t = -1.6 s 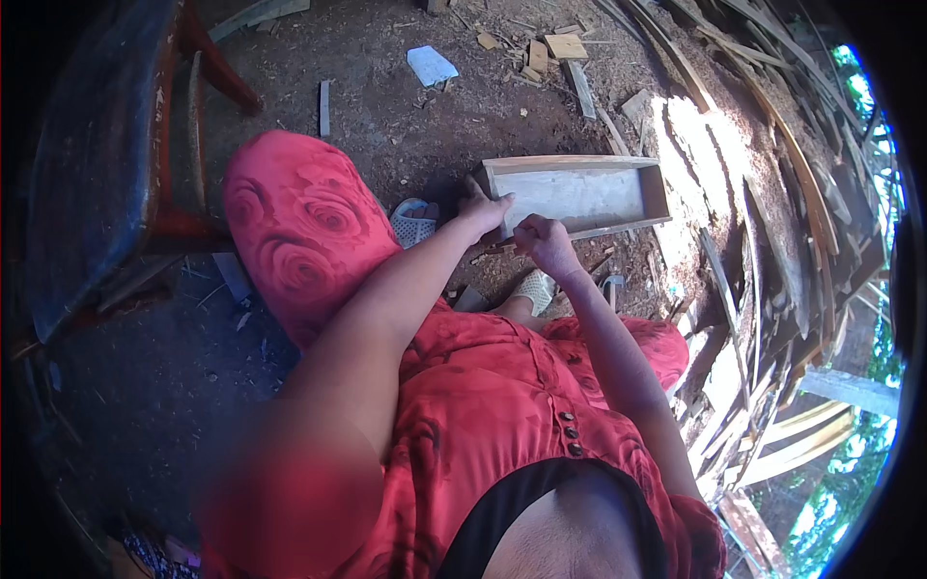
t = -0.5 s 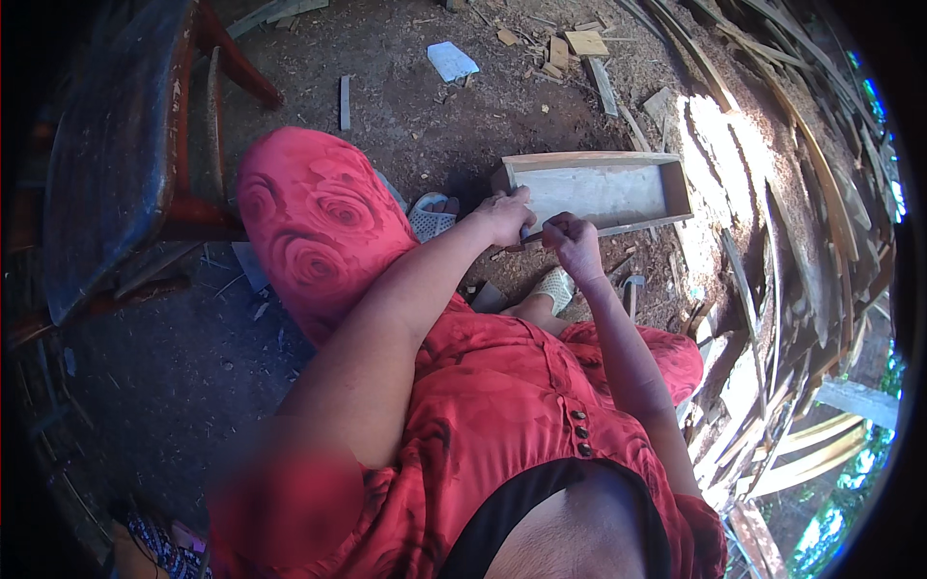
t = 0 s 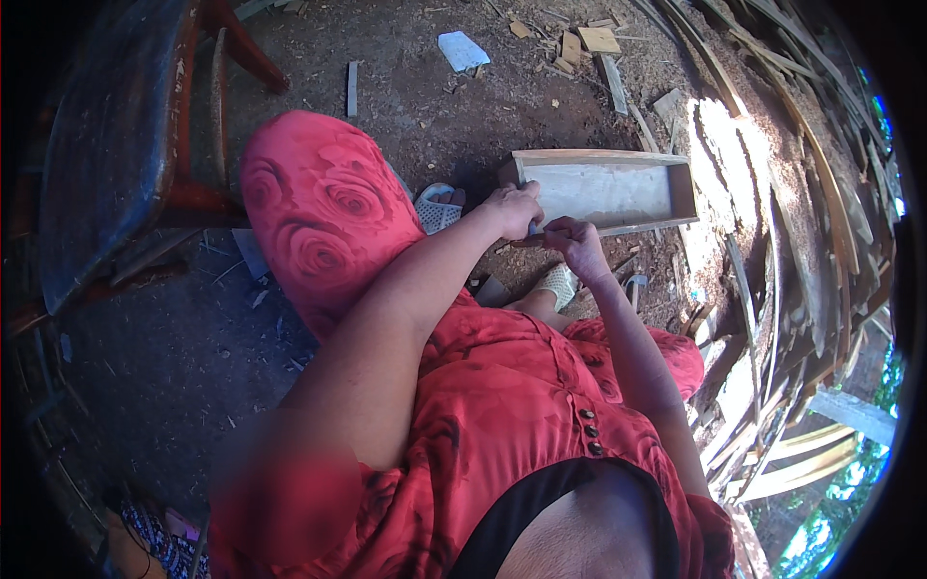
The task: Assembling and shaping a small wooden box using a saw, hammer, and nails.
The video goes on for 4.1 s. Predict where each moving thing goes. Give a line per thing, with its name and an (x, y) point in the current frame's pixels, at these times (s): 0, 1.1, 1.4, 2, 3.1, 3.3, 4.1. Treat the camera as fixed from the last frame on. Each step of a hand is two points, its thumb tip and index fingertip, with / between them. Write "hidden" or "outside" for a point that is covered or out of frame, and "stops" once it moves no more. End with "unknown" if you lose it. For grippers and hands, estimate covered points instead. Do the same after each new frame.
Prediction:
long open wooden box: (603, 193) (607, 191) (606, 188) (627, 177) stops
left hand: (522, 229)/(531, 225) (514, 240)/(516, 233) (511, 238)/(513, 229) (554, 228)/(544, 217) (544, 227)/(547, 224) stops
right hand: (549, 234)/(547, 230) (585, 231)/(582, 236) (559, 214)/(572, 223) (602, 208)/(604, 213) (588, 210)/(586, 212) stops

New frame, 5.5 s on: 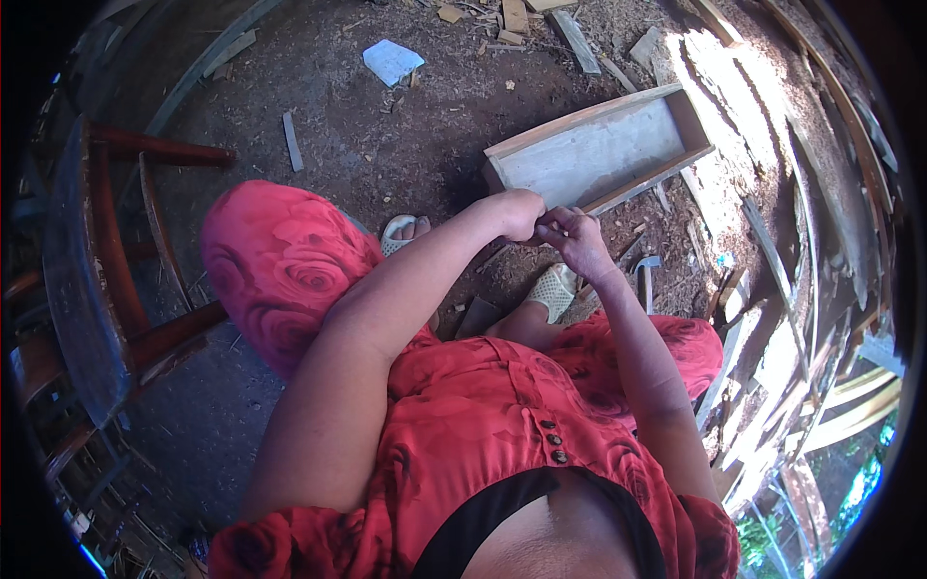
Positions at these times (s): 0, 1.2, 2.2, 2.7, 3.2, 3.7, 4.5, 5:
left hand: (522, 232)/(530, 224) (525, 229)/(531, 225) (522, 226)/(532, 220) (524, 229)/(531, 226) (529, 226)/(535, 220) (527, 230)/(534, 220) (510, 207)/(520, 191) (487, 200)/(509, 163)
right hand: (540, 233)/(542, 225) (542, 231)/(545, 221) (552, 232)/(550, 220) (544, 226)/(545, 216) (549, 232)/(548, 214) (545, 234)/(547, 214) (530, 193)/(534, 187) (694, 226)/(689, 210)

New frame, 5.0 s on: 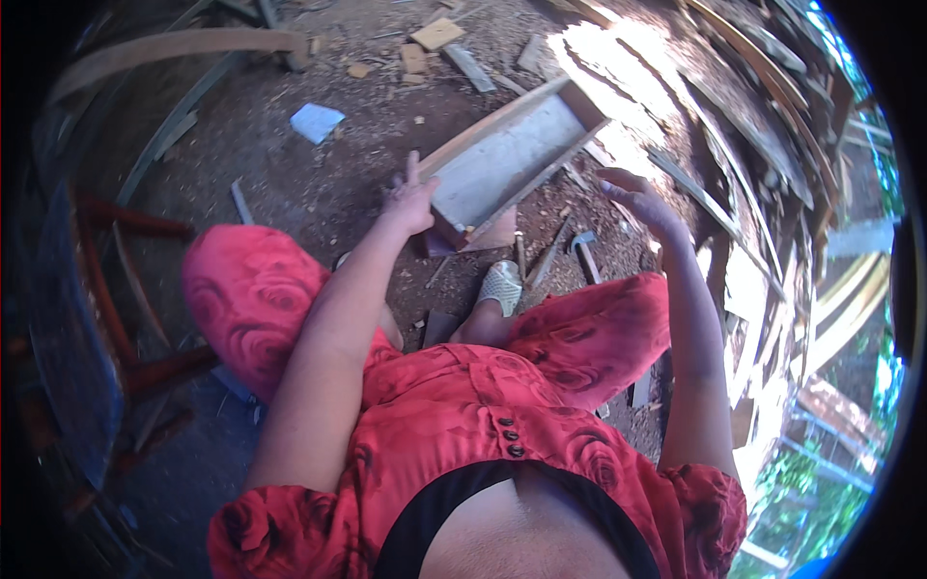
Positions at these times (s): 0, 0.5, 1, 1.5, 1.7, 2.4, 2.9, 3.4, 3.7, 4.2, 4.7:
long open wooden box: (507, 156) (515, 157) (512, 151) (492, 148) (503, 146) (500, 145) (503, 146) (493, 147) (495, 144) (495, 136) (486, 132)
claw hammer with wooden handle: (588, 262) (588, 262) (603, 268) (617, 160) (520, 202) (510, 223) (520, 216) (519, 206) (530, 201) (493, 188) (478, 178)
left hand: (422, 219)/(435, 183) (423, 229)/(423, 202) (420, 212)/(419, 185) (407, 202)/(408, 168) (424, 205)/(423, 160) (426, 207)/(417, 156) (425, 206)/(427, 156) (430, 165)/(394, 159) (428, 143)/(406, 142) (419, 132)/(413, 135) (414, 139)/(400, 135)
right hand: (604, 183)/(599, 176) (593, 322)/(594, 309) (608, 293)/(608, 288) (614, 177)/(610, 166) (533, 220)/(536, 203) (519, 239)/(524, 220) (528, 236)/(528, 218) (527, 223)/(525, 212) (534, 213)/(532, 203) (505, 207)/(509, 195) (493, 197)/(496, 189)

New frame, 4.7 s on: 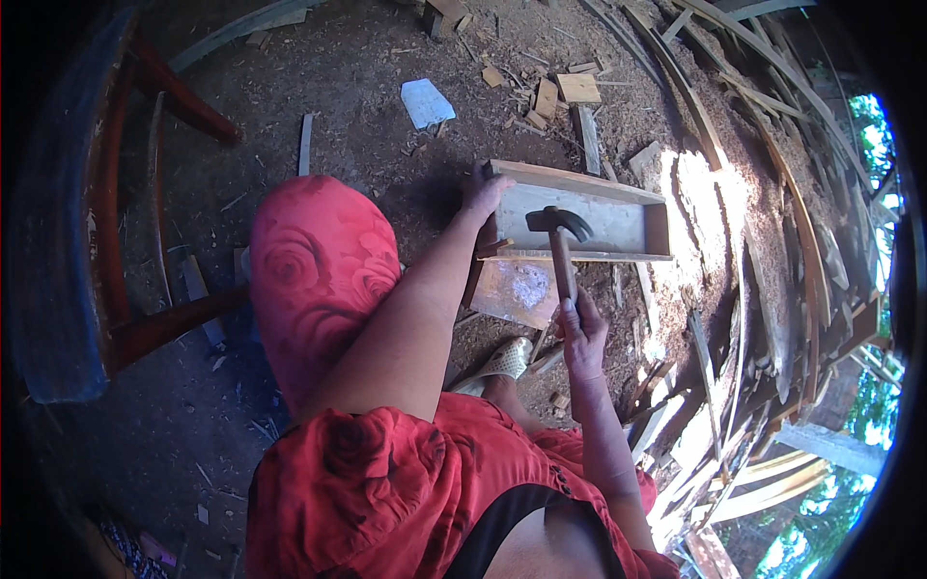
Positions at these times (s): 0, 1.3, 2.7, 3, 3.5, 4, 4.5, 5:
claw hammer with wooden handle: (565, 278) (542, 291) (537, 301) (543, 293) (553, 289) (543, 294) (587, 296) (599, 309)
left hand: (509, 181)/(495, 166) (508, 181)/(492, 165) (506, 185)/(491, 171) (509, 182)/(492, 169) (510, 181)/(492, 166) (514, 182)/(495, 167) (512, 192)/(490, 171) (499, 238)/(483, 202)
right hand: (566, 301)/(567, 287) (549, 305)/(550, 296) (540, 318)/(549, 302) (546, 311)/(554, 294) (554, 307)/(557, 297) (546, 312)/(553, 302) (585, 311)/(591, 301) (595, 321)/(598, 312)

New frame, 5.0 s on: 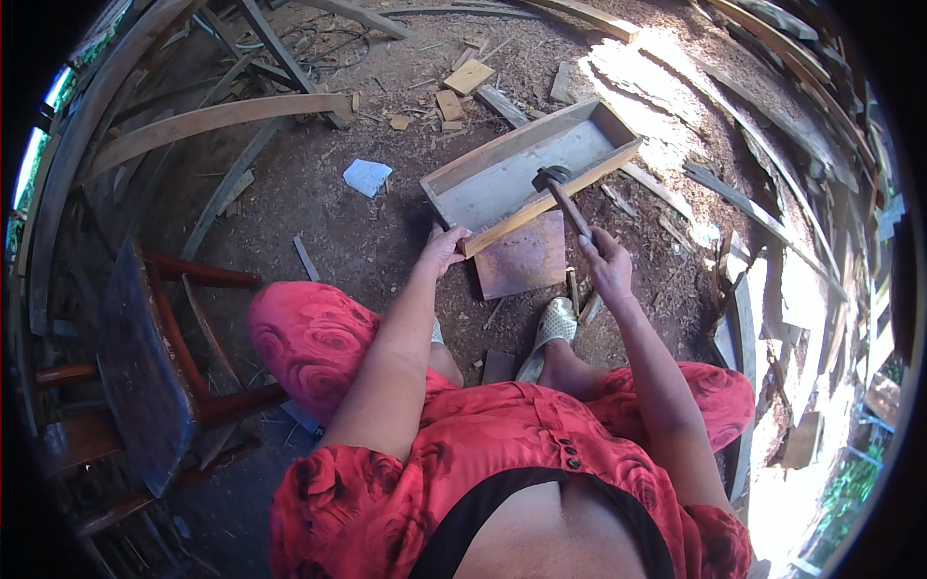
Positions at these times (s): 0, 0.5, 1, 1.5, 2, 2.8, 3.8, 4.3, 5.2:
claw hammer with wooden handle: (582, 229) (531, 238) (534, 233) (529, 233) (515, 250) (520, 241) (534, 249) (547, 248) (610, 249)
left hand: (470, 232)/(449, 216) (449, 196)/(444, 216) unknown
right hand: (582, 241)/(586, 233) (532, 228)/(530, 243) (529, 221)/(530, 238) (533, 244)/(538, 232) (530, 265)/(531, 244) (530, 259)/(533, 242) (548, 264)/(551, 244) (553, 259)/(556, 241) (608, 260)/(616, 256)

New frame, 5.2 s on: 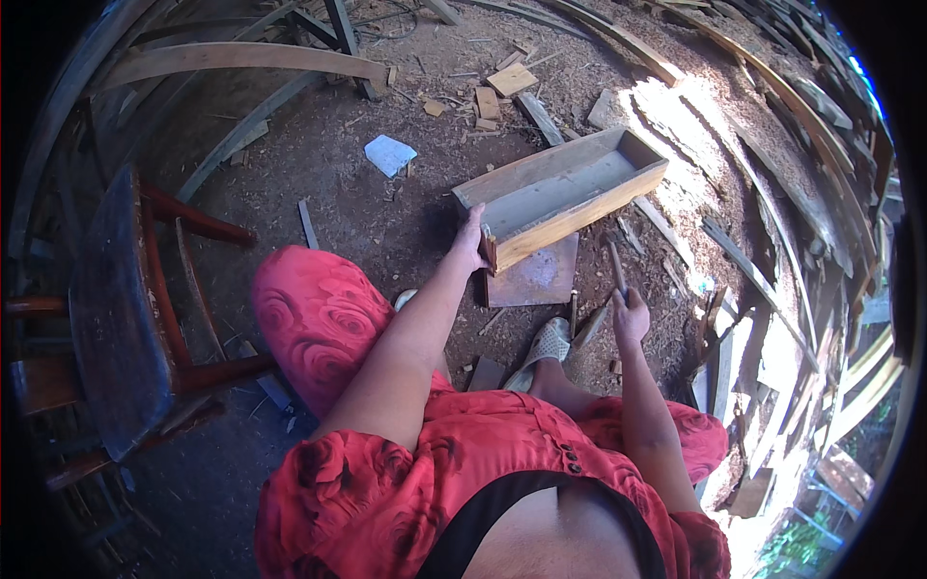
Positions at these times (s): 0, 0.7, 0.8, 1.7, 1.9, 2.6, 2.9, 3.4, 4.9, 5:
long open wooden box: (561, 195) (560, 195) (560, 194) (559, 190) (568, 211) (569, 215) (574, 211) (573, 210) (567, 206) (565, 204)
claw hammer with wooden handle: (621, 282) (618, 328) stops
left hand: (482, 202)/(489, 219) (496, 205)/(460, 199) (493, 205)/(461, 202) (490, 180)/(469, 187) (493, 188)/(501, 206) (495, 194)/(491, 211) (500, 214)/(478, 224) (496, 219)/(478, 234) (509, 260)/(504, 273) (509, 253)/(507, 265)
right hand: (616, 292)/(622, 289) (601, 288)/(613, 275) (586, 256)/(596, 241) (579, 213)/(593, 198) (590, 216)/(605, 202) (548, 206)/(564, 181) (548, 205)/(561, 179) (567, 226)/(584, 225) (543, 275)/(560, 255) (544, 278)/(565, 251)

